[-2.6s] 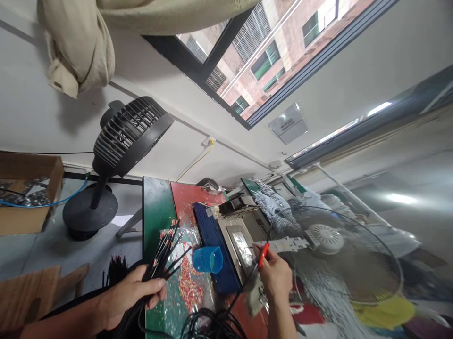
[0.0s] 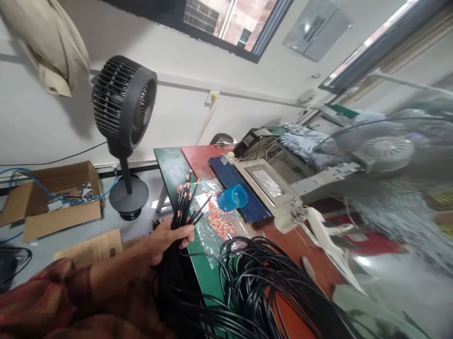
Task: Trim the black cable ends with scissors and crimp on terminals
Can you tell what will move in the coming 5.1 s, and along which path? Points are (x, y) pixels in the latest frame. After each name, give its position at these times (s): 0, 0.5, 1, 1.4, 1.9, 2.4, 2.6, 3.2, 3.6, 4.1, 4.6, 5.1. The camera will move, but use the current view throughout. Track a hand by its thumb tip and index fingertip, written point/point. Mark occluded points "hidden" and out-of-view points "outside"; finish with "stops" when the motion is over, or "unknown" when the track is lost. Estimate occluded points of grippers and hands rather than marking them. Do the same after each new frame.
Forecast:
red-handled scissors: hidden hidden (249, 252) (224, 241) (229, 247) (230, 247) (230, 244) (225, 242) (214, 248) (217, 250) (232, 244) (224, 250)
bundle of black cables: (178, 221) (178, 225) (174, 227) (179, 233) (165, 222) (196, 227) (195, 226) (185, 220) (181, 213) (191, 214) (193, 217) (194, 224)
single black cable: (196, 220) (196, 224) (195, 231) (197, 232) (205, 241) (209, 248) (210, 242) (207, 233) (198, 234) (206, 234) (214, 238) (212, 238)
left hand: (196, 226)/(190, 239) (195, 231)/(191, 243) (193, 234)/(185, 246) (195, 244)/(188, 249) (185, 220)/(190, 220) (213, 245)/(212, 243) (212, 240)/(209, 244) (205, 229)/(198, 235) (200, 218)/(197, 220) (207, 225)/(203, 227) (211, 230)/(210, 228) (213, 240)/(210, 241)

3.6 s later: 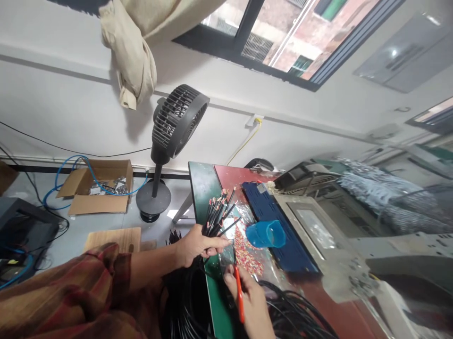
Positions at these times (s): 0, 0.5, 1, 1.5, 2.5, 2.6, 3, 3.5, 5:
red-handled scissors: (239, 282) (242, 286) (262, 287) (253, 290) (247, 288) (246, 288) (246, 288) hidden (217, 277)
bundle of black cables: (210, 231) (219, 235) (221, 239) (222, 248) (221, 249) (220, 248) (218, 247) (220, 246) (208, 239)
single black cable: (223, 260) (232, 263) (241, 271) (240, 270) (238, 270) (238, 269) (237, 268) (238, 269) (213, 264)
left hand: (230, 243)/(224, 244) (236, 253)/(231, 254) (240, 261)/(238, 258) (242, 273)/(237, 273) (239, 272)/(236, 273) (239, 270)/(235, 271) (238, 267)/(235, 268) (241, 267)/(236, 266) (228, 251)/(222, 248)
right hand: (222, 276)/(224, 277) (227, 277)/(229, 286) (250, 267)/(242, 283) (248, 271)/(240, 282) (245, 269)/(233, 275) (245, 269)/(232, 275) (244, 266)/(229, 273) unknown

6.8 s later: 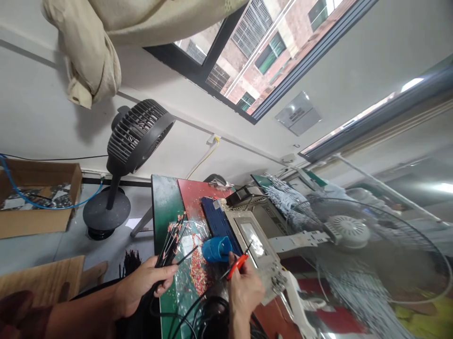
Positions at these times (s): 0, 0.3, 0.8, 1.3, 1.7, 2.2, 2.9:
red-handled scissors: (239, 264) (276, 266) (284, 251) (276, 248) stops
single black cable: (224, 276) (257, 283) (267, 271) (261, 268) stops
right hand: (232, 254)/(231, 261) (265, 253)/(265, 262) (273, 241)/(275, 250) (268, 240)/(268, 247) stops

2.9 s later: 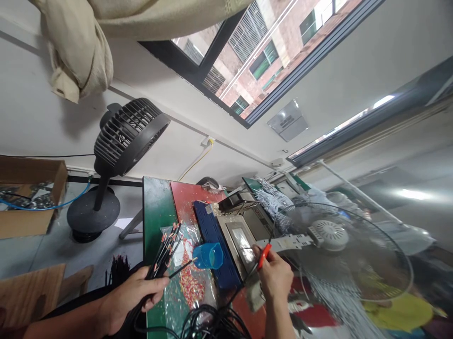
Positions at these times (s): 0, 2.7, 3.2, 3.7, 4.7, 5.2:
red-handled scissors: (264, 254) outside outside outside (195, 324) (185, 332)
bundle of black cables: (156, 271) (152, 294) (155, 294) (157, 293) (162, 285) (162, 279)
single black cable: (181, 268) (179, 309) (184, 331) (173, 326) (180, 306) (176, 311)
left hand: (170, 277)/(164, 286) (169, 319)/(160, 315) unknown
right hand: (257, 246)/(258, 250) (187, 325)/(178, 324) (188, 336)/outside (179, 331)/(175, 322) (187, 327)/(179, 307) (176, 327)/(169, 333)

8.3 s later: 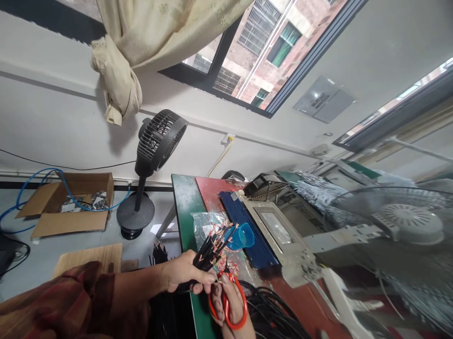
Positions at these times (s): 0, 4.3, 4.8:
red-handled scissors: (229, 294) (264, 249) (294, 248)
bundle of black cables: (203, 260) (189, 242) (191, 242)
single black cable: (216, 282) (244, 256) (273, 260)
left hand: (217, 280)/(211, 285) (201, 246)/(198, 253) (202, 243)/(205, 249)
right hand: (223, 275)/(218, 293) (257, 238)/(257, 253) unknown

